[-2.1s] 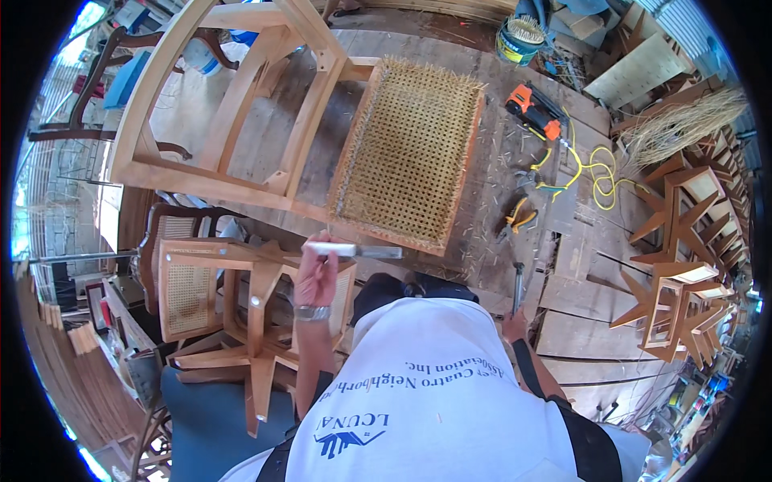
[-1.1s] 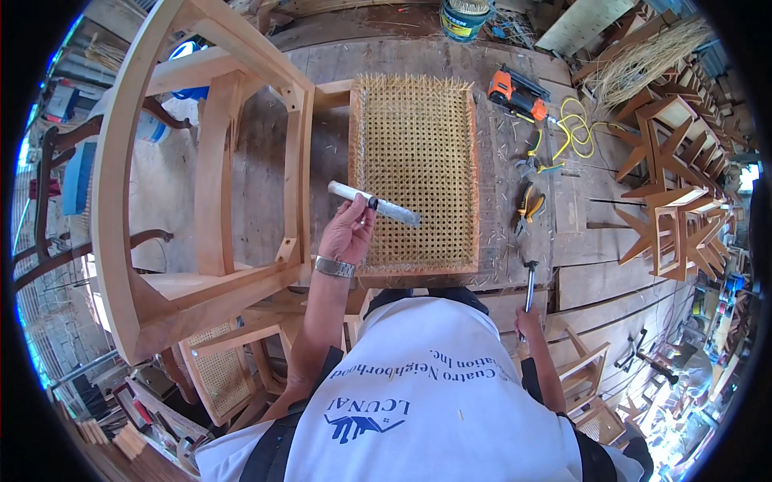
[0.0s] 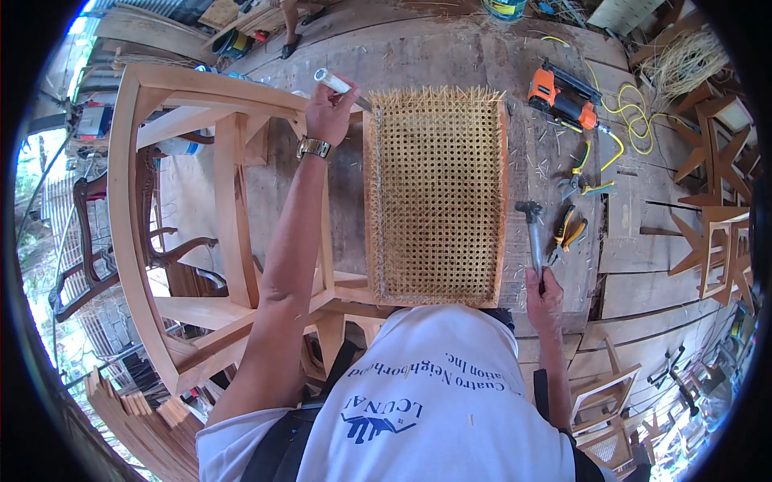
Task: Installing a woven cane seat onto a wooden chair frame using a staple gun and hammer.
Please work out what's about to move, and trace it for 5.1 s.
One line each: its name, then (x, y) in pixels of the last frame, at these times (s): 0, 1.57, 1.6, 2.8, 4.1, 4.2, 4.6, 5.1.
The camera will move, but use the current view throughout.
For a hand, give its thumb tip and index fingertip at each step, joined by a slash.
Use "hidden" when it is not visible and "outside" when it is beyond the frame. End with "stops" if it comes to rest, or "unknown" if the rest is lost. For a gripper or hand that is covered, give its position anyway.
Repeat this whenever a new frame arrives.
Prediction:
chisel with white handle: (344, 88) (374, 91) (374, 94) (273, 56) (379, 102) (384, 99) (296, 109) (355, 110)
ball-peen hammer with metal handle: (534, 241) (403, 106) (402, 104) (550, 207) (426, 117) (434, 111) (494, 169) (480, 194)
left hand: (357, 89)/(346, 81) (387, 103)/(375, 92) (387, 104)/(376, 93) (296, 54)/(286, 55) (387, 114)/(377, 100) (390, 113)/(379, 98) (314, 102)/(306, 100) (368, 113)/(359, 107)
right hand: (531, 271)/(532, 279) (424, 146)/(436, 146) (426, 146)/(438, 147) (543, 244)/(543, 253) (442, 159)/(452, 165) (444, 160)/(453, 165) (502, 209)/(507, 214) (492, 234)/(499, 239)

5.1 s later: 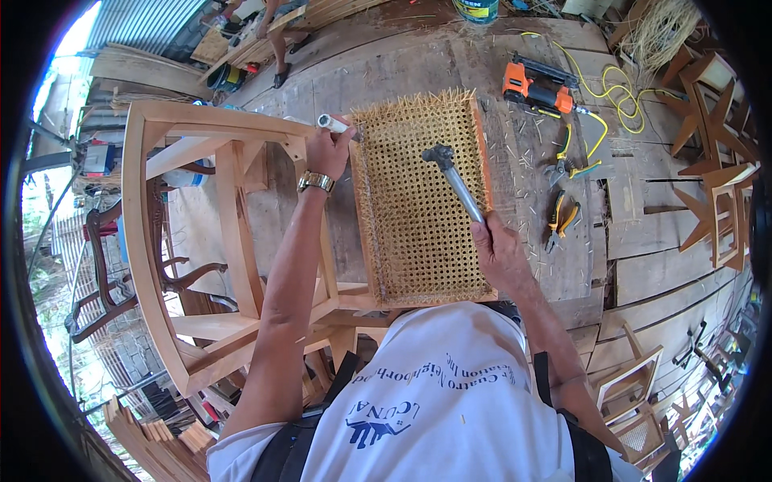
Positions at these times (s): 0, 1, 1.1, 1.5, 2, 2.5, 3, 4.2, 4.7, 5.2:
chisel with white handle: (339, 127) (339, 123) (337, 123) (342, 121) (350, 124) (334, 129) (344, 132) (335, 136) (349, 125) (331, 140)
ball-peen hammer with metal handle: (460, 188) (426, 126) (420, 128) (398, 127) (386, 143) (452, 143) (413, 124) (469, 157) (398, 134) (436, 157)
right hand: (476, 224)/(485, 229) (440, 184)/(444, 177) (437, 182)/(444, 181) (425, 179)/(433, 175) (413, 174)/(425, 177) (467, 178)/(477, 187) (441, 177)/(450, 177) (484, 196)/(493, 205) (422, 185)/(428, 183) (455, 197)/(463, 197)

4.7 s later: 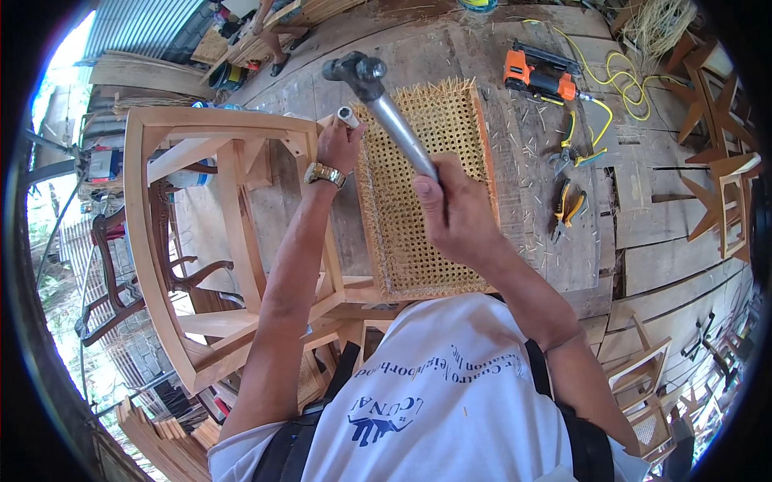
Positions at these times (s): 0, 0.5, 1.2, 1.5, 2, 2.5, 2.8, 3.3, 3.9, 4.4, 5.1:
chisel with white handle: (350, 119) (332, 135) (346, 132) (347, 134) (331, 144) (340, 139) (335, 141) (327, 144) (351, 131) (346, 135) (339, 141)
ball-peen hammer with metal handle: (394, 127) (435, 148) (392, 138) (376, 146) (442, 149) (444, 150) (384, 156) (425, 145) (395, 144) (384, 146) (446, 165)
left hand: (365, 125)/(354, 119) (349, 131)/(341, 128) (359, 135)/(352, 128) (358, 133)/(355, 125) (346, 141)/(340, 137) (352, 138)/(345, 135) (357, 141)/(351, 132) (345, 141)/(341, 137) (363, 141)/(355, 132) (361, 138)/(357, 127) (353, 143)/(346, 138)
right hand: (420, 177)/(428, 175) (456, 188)/(464, 188) (422, 191)/(436, 184) (406, 182)/(418, 179) (459, 186)/(468, 192) (462, 189)/(471, 194) (412, 196)/(426, 191) (447, 191)/(457, 194) (423, 197)/(435, 191) (409, 175)/(423, 176) (467, 205)/(478, 206)

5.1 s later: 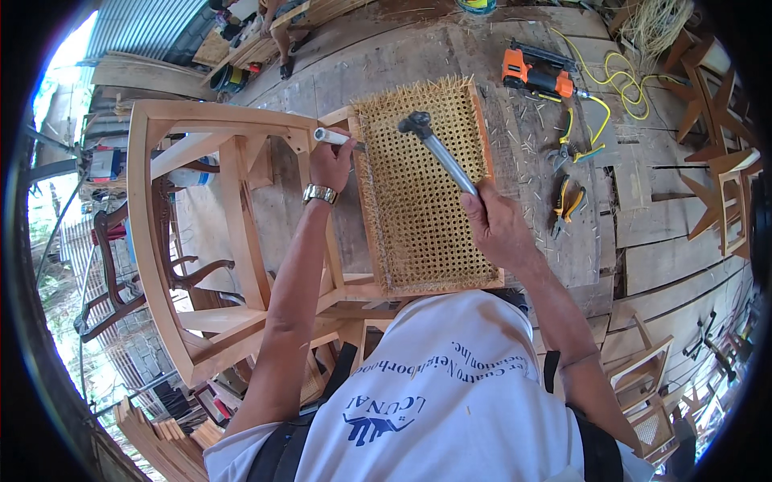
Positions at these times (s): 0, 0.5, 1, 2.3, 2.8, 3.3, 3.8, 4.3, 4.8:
chisel with white handle: (339, 139) (335, 144) (332, 150) (341, 145) (337, 106) (363, 132) (359, 126) (352, 110) (326, 132)
ball-peen hammer with metal handle: (444, 158) (383, 141) (417, 147) (366, 151) (452, 171) (553, 181) (524, 180) stops
left hand: (353, 140)/(346, 136) (360, 142)/(354, 137) (347, 148)/(341, 142) (358, 148)/(354, 144) (335, 123)/(323, 109) (374, 132)/(347, 128) (348, 131)/(339, 128) (359, 111)/(342, 105) (336, 131)/(322, 126)
right hand: (466, 196)/(477, 199) (406, 172)/(420, 173) (442, 181)/(453, 188) (400, 185)/(415, 184) (474, 209)/(481, 213) (551, 216)/(554, 228) (530, 215)/(536, 224) (531, 207)/(537, 216) (532, 215)/(539, 225)

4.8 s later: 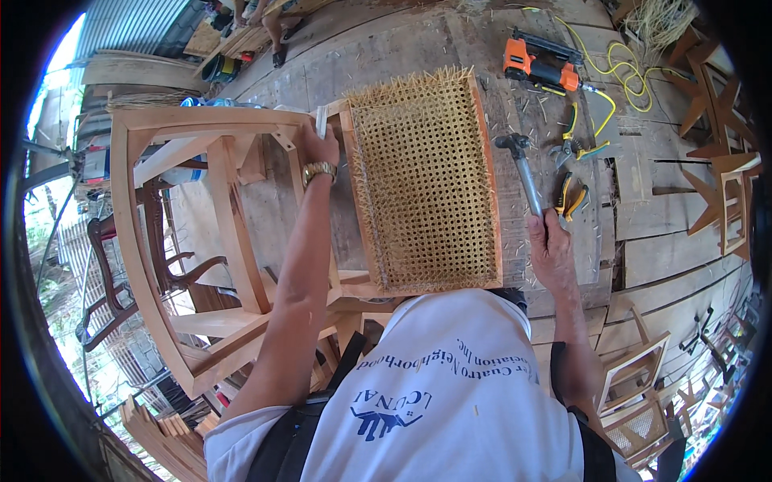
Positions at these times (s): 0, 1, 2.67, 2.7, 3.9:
chisel with white handle: (322, 123) (335, 105) (347, 139) (352, 137) (291, 151)
ball-peen hammer with metal handle: (527, 181) (521, 190) (502, 179) stops
left hand: (333, 122)/(318, 117) (332, 115)/(324, 111) (358, 143)/(355, 135) (364, 143)/(361, 133) (307, 150)/(305, 143)
right hand: (535, 219)/(541, 228) (530, 228)/(538, 237) (514, 219)/(524, 227) (511, 218)/(521, 225) (506, 218)/(514, 221)

